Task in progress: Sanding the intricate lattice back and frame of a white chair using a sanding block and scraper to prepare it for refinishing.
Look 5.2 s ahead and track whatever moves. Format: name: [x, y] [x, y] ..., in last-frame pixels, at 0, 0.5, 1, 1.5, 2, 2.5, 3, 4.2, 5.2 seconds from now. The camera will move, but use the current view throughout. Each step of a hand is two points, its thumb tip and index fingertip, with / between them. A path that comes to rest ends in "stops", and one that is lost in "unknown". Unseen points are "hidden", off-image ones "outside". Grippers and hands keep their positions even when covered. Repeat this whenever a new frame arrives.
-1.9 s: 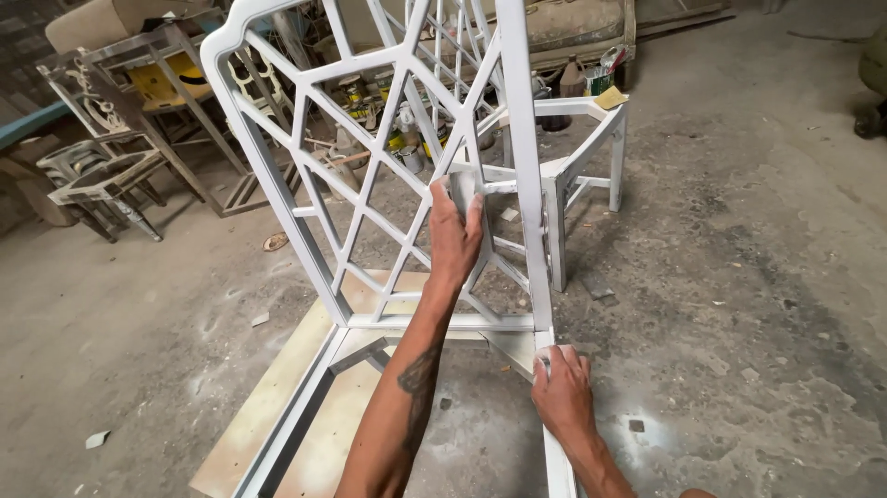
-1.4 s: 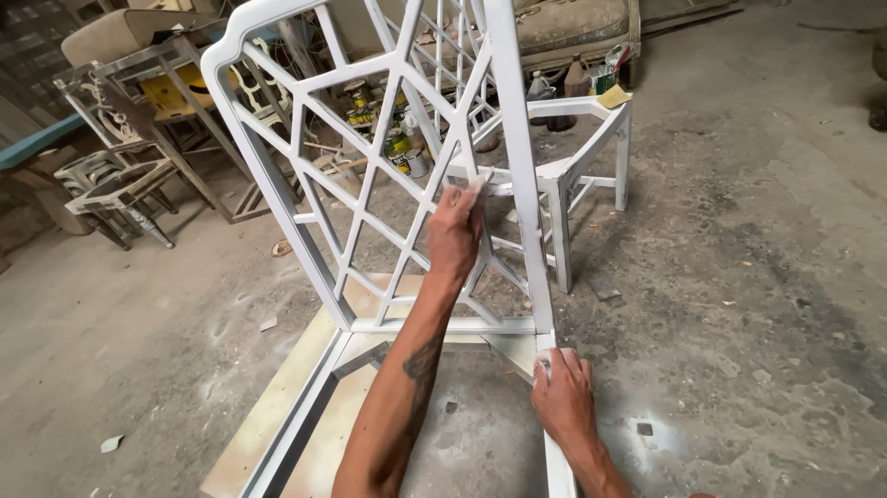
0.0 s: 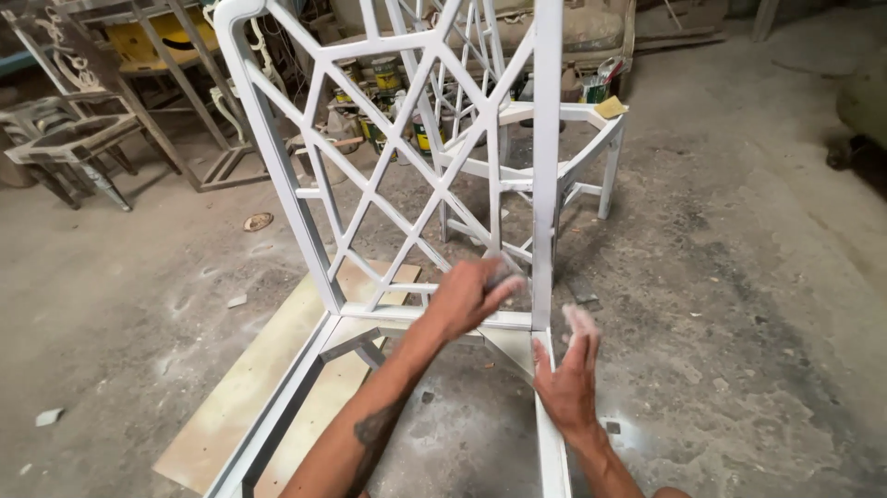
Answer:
worn whitish sandpaper piece: [502, 273] [445, 343] [533, 188] [517, 217] [516, 207] [446, 381] [497, 374] [499, 355] [513, 290]
left hand: [522, 280]/[494, 300] [439, 322]/[442, 317] [332, 356]/[319, 333] [327, 357]/[322, 339] [333, 360]/[327, 339] [429, 369]/[443, 359] [479, 361]/[483, 356] [511, 360]/[504, 346] [523, 284]/[521, 279]
right hand: [537, 342]/[568, 307] [447, 377]/[450, 349] [511, 215]/[525, 209] [505, 238]/[503, 246] [504, 233]/[513, 237] [453, 374]/[448, 396] [499, 389]/[516, 358] [503, 375]/[504, 365] [511, 375]/[514, 372]

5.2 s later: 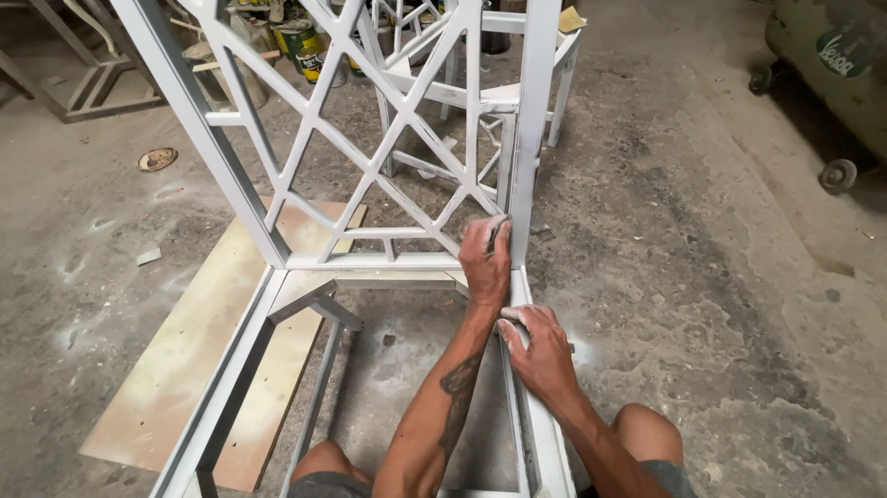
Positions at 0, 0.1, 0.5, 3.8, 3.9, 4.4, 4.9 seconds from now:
worn whitish sandpaper piece: [498, 228] [497, 206] [507, 115] hidden hidden hidden hidden
left hand: [509, 221]/[506, 216] [510, 199]/[507, 194] [515, 112]/[512, 110] unknown

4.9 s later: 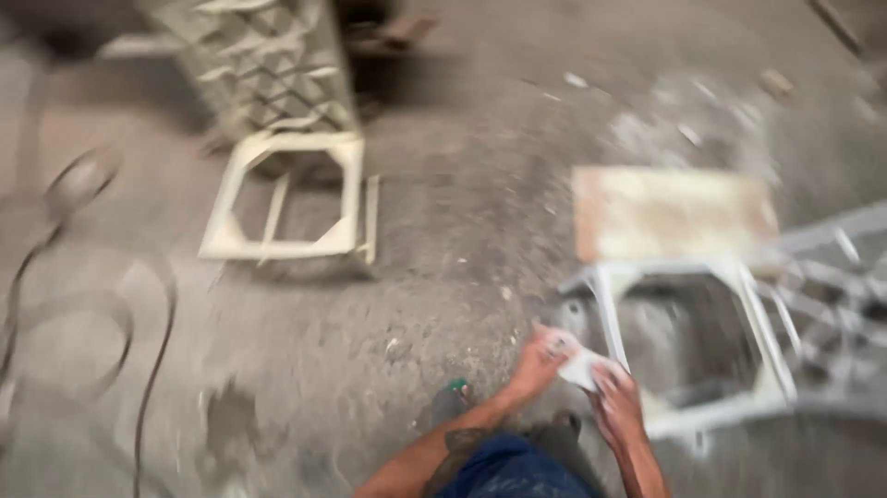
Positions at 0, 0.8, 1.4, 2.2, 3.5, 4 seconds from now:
worn whitish sandpaper piece: [578, 364] [728, 318] outside outside outside outside
left hand: [576, 349]/[576, 342] [744, 307]/[731, 310] outside outside outside outside
right hand: [592, 381]/[592, 367] [719, 317]/[728, 316] outside outside outside outside

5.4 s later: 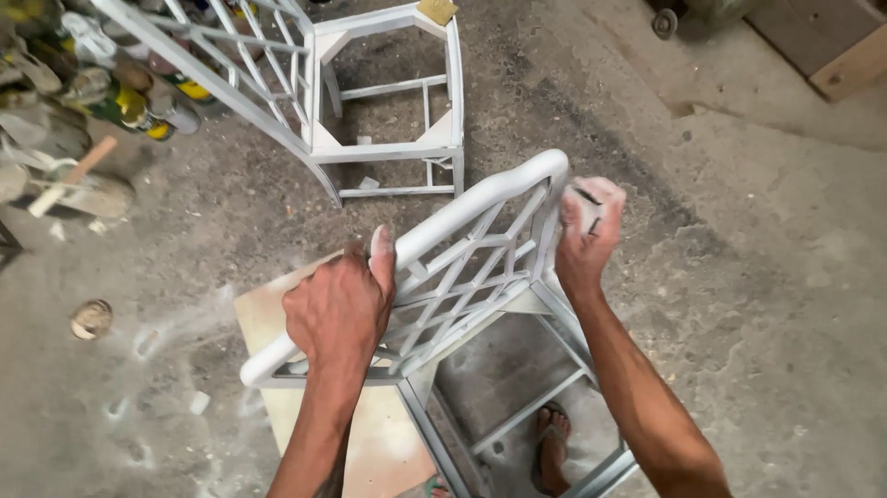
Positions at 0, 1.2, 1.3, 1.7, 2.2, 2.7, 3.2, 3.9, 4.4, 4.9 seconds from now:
worn whitish sandpaper piece: [588, 208] [577, 182] [568, 183] [565, 193] [536, 227] [543, 221] [536, 231] [538, 217] [539, 213] [537, 205]
white lattice-back chair: [464, 325] [464, 326] [462, 322] [464, 327] [462, 323] [464, 328] [493, 322] stops
left hand: [387, 234]/[365, 273] [377, 242]/[358, 276] [376, 243]/[359, 277] [377, 244]/[361, 278] [377, 240]/[359, 277] [384, 235]/[365, 274] [406, 229]/[381, 272] [397, 222]/[371, 275] [380, 222]/[357, 286] [381, 225]/[360, 276]
right hand: [567, 194]/[580, 182] [551, 173]/[582, 186] [545, 183]/[571, 192] [528, 190]/[547, 206] [514, 226]/[527, 238] [517, 223]/[535, 237] [520, 232]/[542, 214] [541, 230]/[544, 202] [543, 232]/[544, 199] [544, 215]/[540, 188]

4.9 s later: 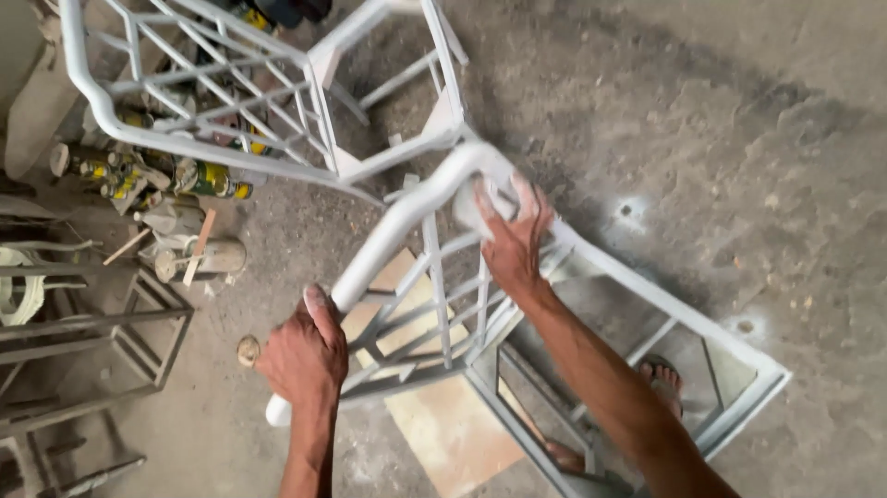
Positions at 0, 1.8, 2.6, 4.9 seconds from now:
worn whitish sandpaper piece: [481, 205] outside [495, 27] hidden
yellow-backed black sandpaper sheet: outside outside outside [379, 53]
left hand: [312, 285]/[323, 326] [762, 322]/[781, 346] [517, 147]/[498, 181] unknown
right hand: [494, 212]/[477, 187] outside [496, 17]/[506, 14] [399, 29]/[394, 46]

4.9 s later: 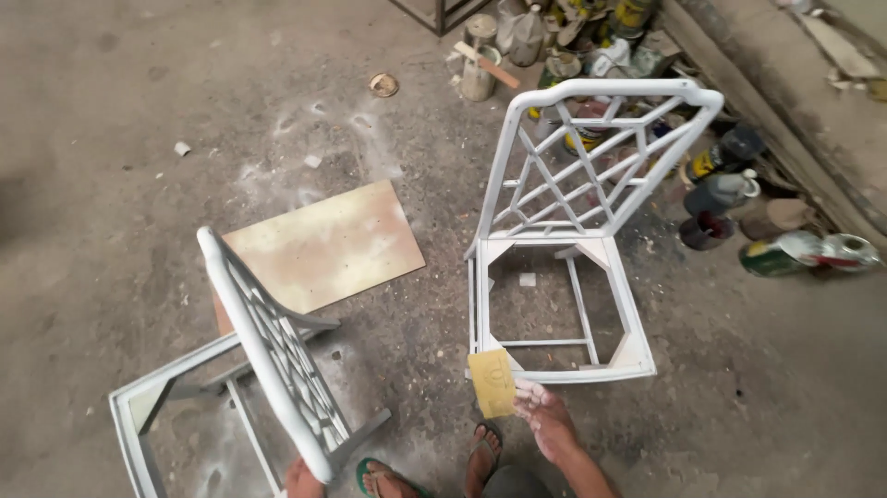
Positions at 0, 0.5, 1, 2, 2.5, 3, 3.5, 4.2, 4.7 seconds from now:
yellow-backed black sandpaper sheet: [492, 383] [429, 427] [429, 434] [565, 239] [550, 211] [557, 175] [567, 159] [573, 139] [582, 108]
white lattice-back chair: hidden [275, 385] [262, 369] stops
right hand: [516, 401]/[515, 383] [443, 442]/[443, 424] [452, 429]/[451, 409] [572, 249]/[575, 242] [555, 203]/[557, 206] [559, 176]/[559, 185] [557, 153]/[556, 159] [564, 132]/[564, 147] [577, 92]/[572, 110]

